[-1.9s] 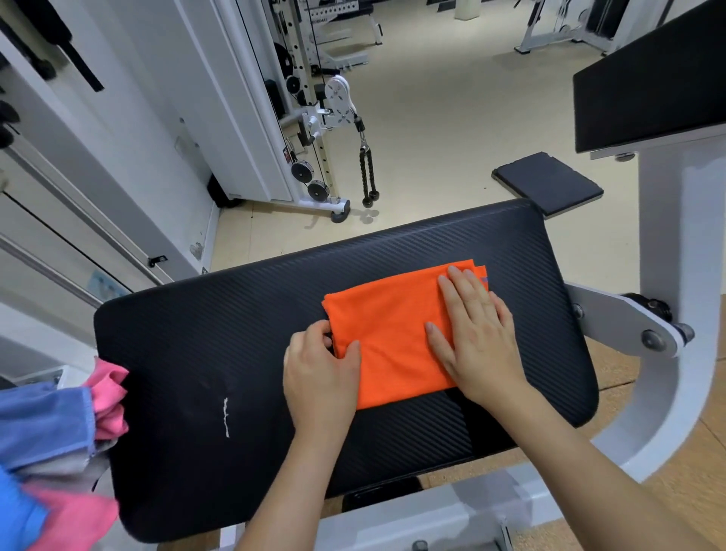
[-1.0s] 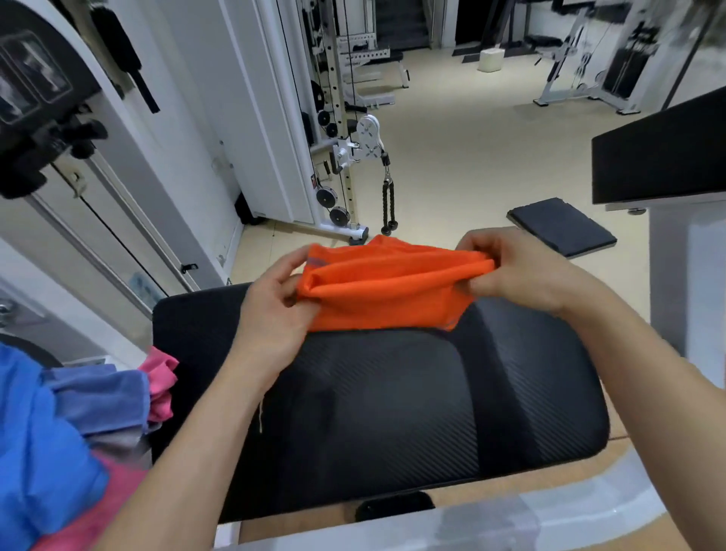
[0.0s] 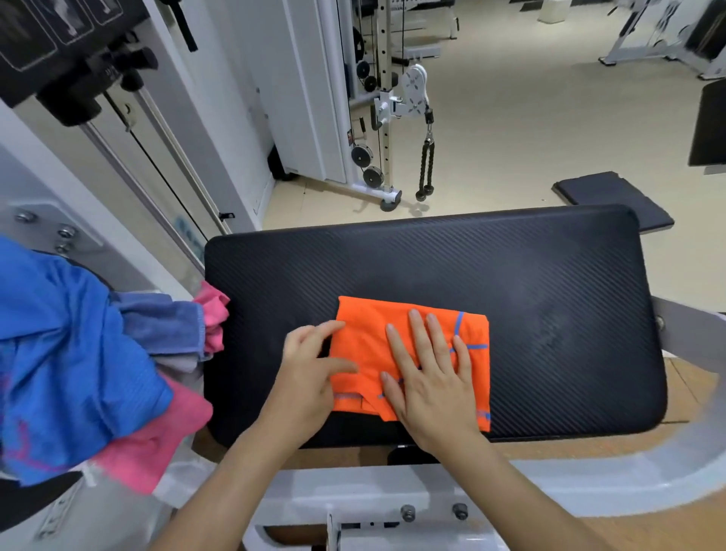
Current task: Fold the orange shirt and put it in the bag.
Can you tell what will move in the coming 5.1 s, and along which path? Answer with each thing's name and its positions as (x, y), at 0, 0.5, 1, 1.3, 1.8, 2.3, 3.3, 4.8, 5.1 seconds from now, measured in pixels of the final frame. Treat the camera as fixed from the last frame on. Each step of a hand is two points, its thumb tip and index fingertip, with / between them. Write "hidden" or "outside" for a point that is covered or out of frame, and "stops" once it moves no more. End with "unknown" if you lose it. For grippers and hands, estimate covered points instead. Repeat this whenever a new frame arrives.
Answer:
orange shirt: (406, 358) (405, 361) (347, 372) (368, 360) (398, 368) (393, 368) (398, 372) outside outside
left hand: (326, 373)/(356, 372) (365, 342)/(356, 352) (300, 357)/(296, 342) (363, 368)/(359, 332) (405, 370)/(399, 326) (417, 420)/(414, 339) (419, 412)/(419, 339) outside outside
right hand: (388, 373)/(396, 329) (386, 372)/(399, 323) (349, 391)/(350, 348) (355, 393)/(353, 358) (415, 373)/(397, 352) (418, 354)/(413, 357) (415, 394)/(415, 384) outside outside

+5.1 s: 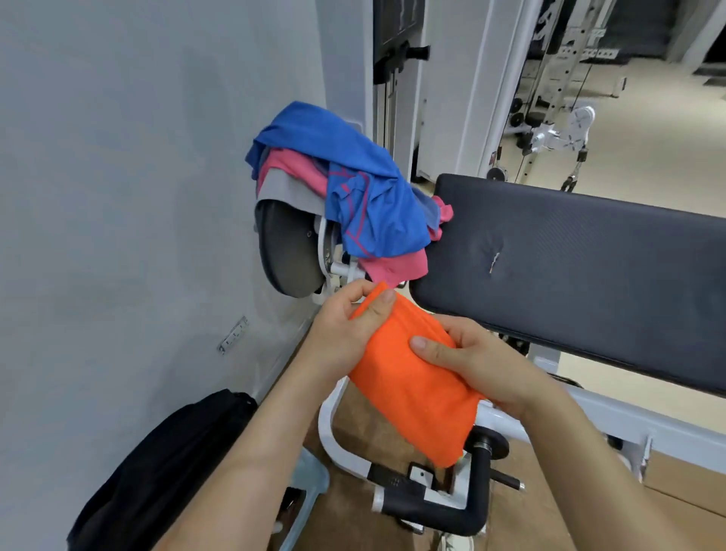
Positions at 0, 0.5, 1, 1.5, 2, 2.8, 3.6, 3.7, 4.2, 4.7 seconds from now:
orange shirt: (414, 377) (316, 452) (257, 431) (234, 421) (192, 396) (256, 361) (209, 434) (199, 451) (191, 463) hidden
black bag: (159, 471) (159, 471) (159, 471) (171, 481) (173, 492) (212, 473) (223, 474) (222, 473) (223, 469) (260, 409)
left hand: (399, 291)/(396, 308) (266, 404)/(270, 399) (182, 503)/(146, 475) (117, 501)/(104, 489) (159, 507)/(140, 505) (209, 450)/(208, 452) (193, 478)/(175, 451) (188, 483)/(168, 459) (192, 486)/(166, 463) (225, 451)/(195, 433)
right hand: (411, 343)/(393, 338) (303, 420)/(287, 421) (242, 417)/(240, 421) (215, 446)/(228, 429) (203, 421)/(171, 421) (263, 369)/(250, 370) (227, 432)/(207, 435) (215, 451)/(194, 454) (198, 476)/(182, 473) (208, 417)/(200, 411)

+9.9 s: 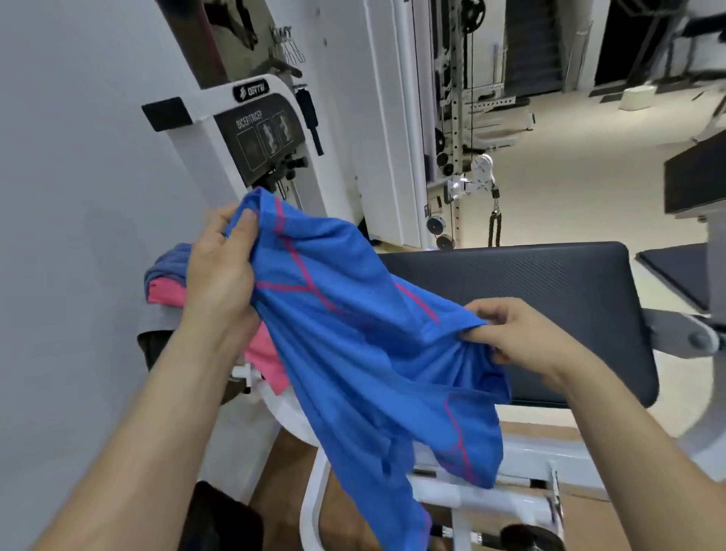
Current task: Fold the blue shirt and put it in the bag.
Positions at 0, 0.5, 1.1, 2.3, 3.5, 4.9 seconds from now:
blue shirt with pink seams: (369, 358) (421, 450) (391, 458) (374, 412) (452, 321) (457, 339)
left hand: (253, 210)/(259, 209) (374, 425)/(383, 381) (340, 330)/(308, 353) (211, 283)/(230, 281) (426, 288)/(420, 271) (376, 358)/(372, 348)
right hand: (459, 333)/(451, 336) (368, 329)/(379, 354) (442, 470)/(439, 423) (512, 203)/(565, 238) (478, 268)/(483, 252) (564, 330)/(579, 320)

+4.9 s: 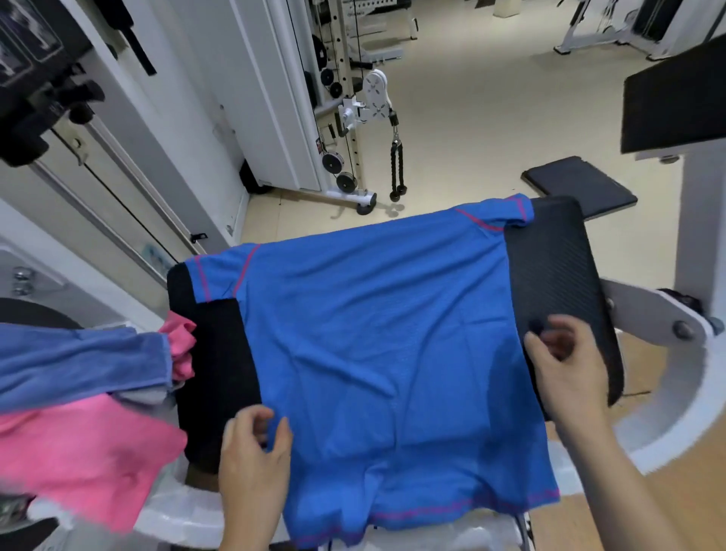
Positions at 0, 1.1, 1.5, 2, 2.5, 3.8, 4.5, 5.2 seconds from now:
blue shirt with pink seams: (391, 364) (389, 386) (393, 381) (389, 365) (387, 342) (376, 323) (367, 337) (373, 336)
left hand: (283, 422)/(273, 415) (264, 505)/(281, 505) (247, 440)/(263, 424) (191, 264)/(185, 282) (166, 264)/(154, 255) (229, 296)/(215, 275) (281, 290)/(262, 251) (514, 309)/(488, 309)
right hand: (526, 335)/(544, 320) (562, 431)/(571, 453) (533, 428)/(536, 399) (356, 328)/(349, 285) (297, 307)/(292, 270) (248, 288)/(239, 256) (416, 270)/(408, 254) (508, 216)/(513, 231)

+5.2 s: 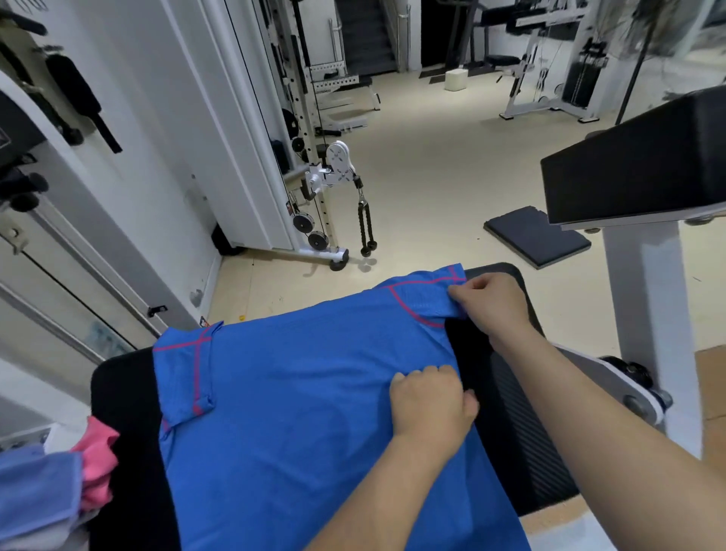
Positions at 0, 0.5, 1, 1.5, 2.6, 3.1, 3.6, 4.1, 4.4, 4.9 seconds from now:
blue shirt with pink seams: (323, 426) (328, 401) (321, 386) (320, 400) (360, 386) (339, 402) (327, 420) (341, 463) stops
left hand: (467, 386)/(442, 386) (484, 330)/(463, 326) (432, 308)/(435, 293) (385, 312)/(386, 291) (426, 214)/(431, 212) (414, 259)/(419, 257) (406, 329)/(406, 306) outside outside outside
right hand: (453, 288)/(458, 303) (463, 264)/(470, 260) (449, 242)/(445, 239) (420, 288)/(431, 272) (458, 272)/(458, 282) (426, 308)/(433, 314) (436, 318)/(455, 337) (518, 529)/(541, 522) outside outside

